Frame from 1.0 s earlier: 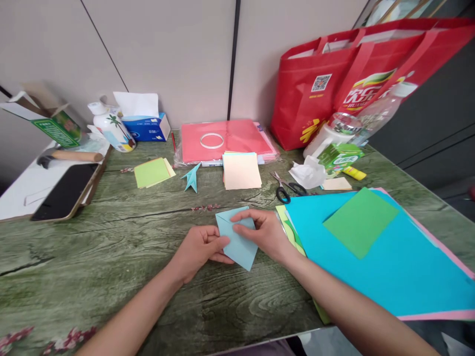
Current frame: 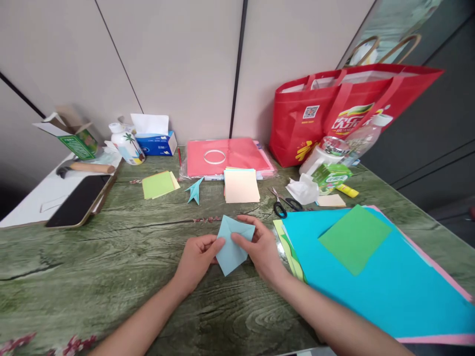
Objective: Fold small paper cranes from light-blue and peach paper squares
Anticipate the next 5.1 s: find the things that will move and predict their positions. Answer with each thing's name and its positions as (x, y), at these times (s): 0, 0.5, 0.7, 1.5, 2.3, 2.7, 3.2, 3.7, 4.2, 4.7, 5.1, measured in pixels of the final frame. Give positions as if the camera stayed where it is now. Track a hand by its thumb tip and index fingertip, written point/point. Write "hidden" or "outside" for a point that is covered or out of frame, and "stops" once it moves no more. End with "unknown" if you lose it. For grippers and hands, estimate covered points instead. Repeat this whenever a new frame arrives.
light-blue folded paper: (233, 244) (233, 269) (232, 267) (231, 276) (234, 266) (237, 254) (241, 261) (220, 221) (222, 223) (224, 227) (221, 221)
left hand: (229, 241)/(230, 249) (233, 253)/(214, 269) (232, 251)/(212, 265) (234, 261)/(212, 272) (227, 252)/(217, 266) (224, 252)/(229, 254) (235, 273)/(244, 258) (221, 241)/(219, 221) (225, 246)/(221, 220) (224, 247)/(225, 227) (219, 236)/(219, 226)
right hand: (233, 235)/(238, 220) (231, 250)/(229, 232) (230, 249)/(229, 237) (239, 248)/(236, 244) (233, 240)/(234, 242) (238, 231)/(238, 232) (235, 236)/(235, 227) (242, 224)/(246, 222) (236, 241)/(231, 229) (239, 236)/(234, 233) (231, 246)/(231, 238)

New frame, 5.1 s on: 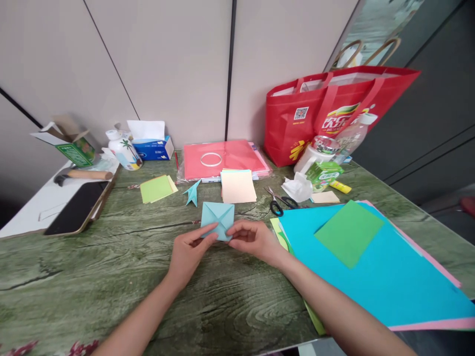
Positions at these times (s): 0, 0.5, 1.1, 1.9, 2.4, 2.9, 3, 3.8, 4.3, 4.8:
light-blue folded paper: (218, 221) (218, 225) (217, 228) (224, 231) stops
left hand: (218, 235)/(217, 226) (224, 238)/(201, 209) (221, 234)/(224, 234) (227, 239)/(233, 249) (234, 249)/(238, 248) (235, 250)/(239, 249) (234, 248)/(239, 249) (235, 251)/(240, 249) (233, 247)/(238, 249) (233, 247)/(235, 251)
right hand: (229, 244)/(229, 237) (226, 241)/(232, 241) (227, 241)/(232, 236) (229, 237)/(235, 230) (231, 234)/(237, 227) (231, 236)/(237, 228) (231, 236)/(236, 229) (231, 236)/(236, 229) (230, 237)/(237, 236) (233, 247)/(236, 232)

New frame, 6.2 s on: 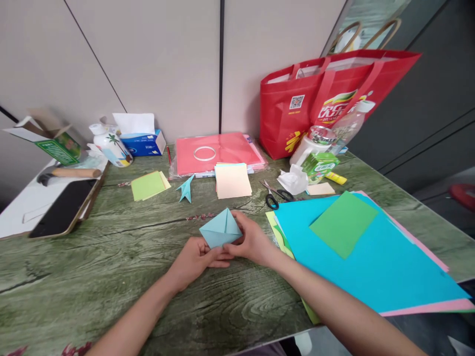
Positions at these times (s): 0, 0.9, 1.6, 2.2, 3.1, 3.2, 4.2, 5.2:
light-blue folded paper: (221, 229) (216, 227) (224, 241) (227, 245) (214, 228) stops
left hand: (230, 248)/(235, 248) (222, 240)/(226, 233) (220, 235)/(226, 233) (218, 235)/(221, 247) (212, 231)/(217, 223) (210, 230)/(215, 221) (213, 230)/(219, 219) (221, 242)/(225, 219)
right hand: (226, 246)/(223, 221) (230, 222)/(231, 220) (227, 228)/(229, 216) (228, 223)/(233, 226) (218, 264)/(214, 240) (218, 261)/(213, 243) (224, 238)/(221, 242) (219, 245)/(211, 243)

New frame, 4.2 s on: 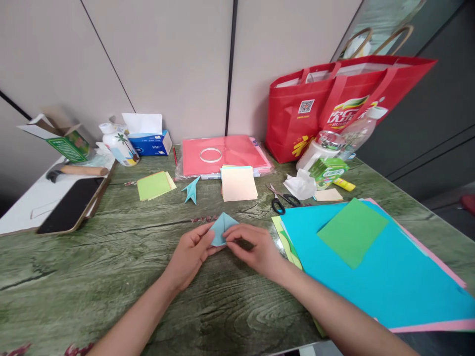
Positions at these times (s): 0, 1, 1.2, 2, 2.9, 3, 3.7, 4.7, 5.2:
left hand: (220, 234)/(226, 223) (228, 247)/(231, 223) (223, 247)/(225, 221) (228, 246)/(227, 233) (224, 240)/(225, 234) (223, 239)/(224, 235) stops
right hand: (231, 243)/(227, 246) (225, 249)/(217, 246) (227, 248)/(217, 248) (231, 241)/(218, 237) (227, 242)/(232, 236) (228, 240)/(235, 234) (227, 242)/(232, 235) stops

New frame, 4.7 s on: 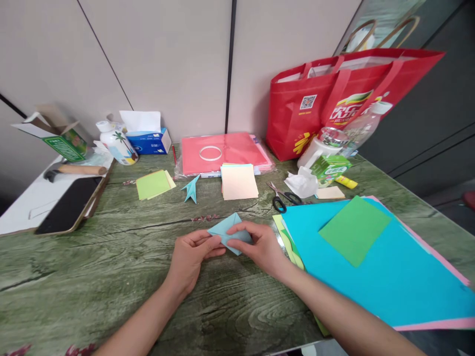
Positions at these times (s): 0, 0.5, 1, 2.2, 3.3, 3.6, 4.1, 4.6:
left hand: (223, 239)/(221, 238) (221, 237)/(221, 235) (220, 236)/(223, 234) (227, 245)/(230, 242) stops
right hand: (227, 242)/(227, 236) (228, 242)/(229, 237) (231, 241)/(231, 236) (230, 244)/(230, 237) (228, 255)/(227, 237) (228, 254)/(227, 237) (230, 248)/(227, 237) (231, 245)/(228, 236)

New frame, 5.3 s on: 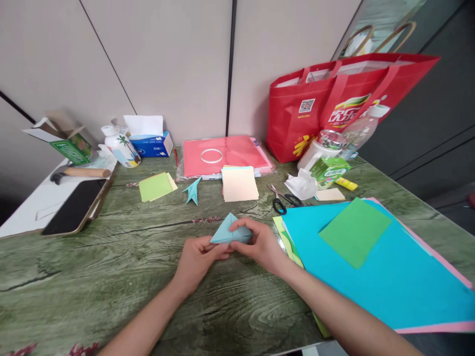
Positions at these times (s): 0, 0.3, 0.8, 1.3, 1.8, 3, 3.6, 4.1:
light-blue folded paper: (231, 230) (231, 229) (231, 228) (226, 230) (229, 245) (226, 251) (225, 255) (224, 251)
left hand: (231, 245)/(231, 243) (226, 241)/(233, 242) (224, 239)/(233, 242) (220, 232)/(225, 240) (225, 235)/(226, 245) (230, 242)/(227, 259) (234, 247)/(237, 258) (238, 252)/(232, 257)
right hand: (232, 244)/(231, 234) (231, 243)/(232, 233) (232, 243)/(233, 231) (231, 238)/(230, 230) (235, 235)/(228, 232) (227, 259)/(230, 245) (228, 243)/(229, 243) (233, 233)/(229, 233)

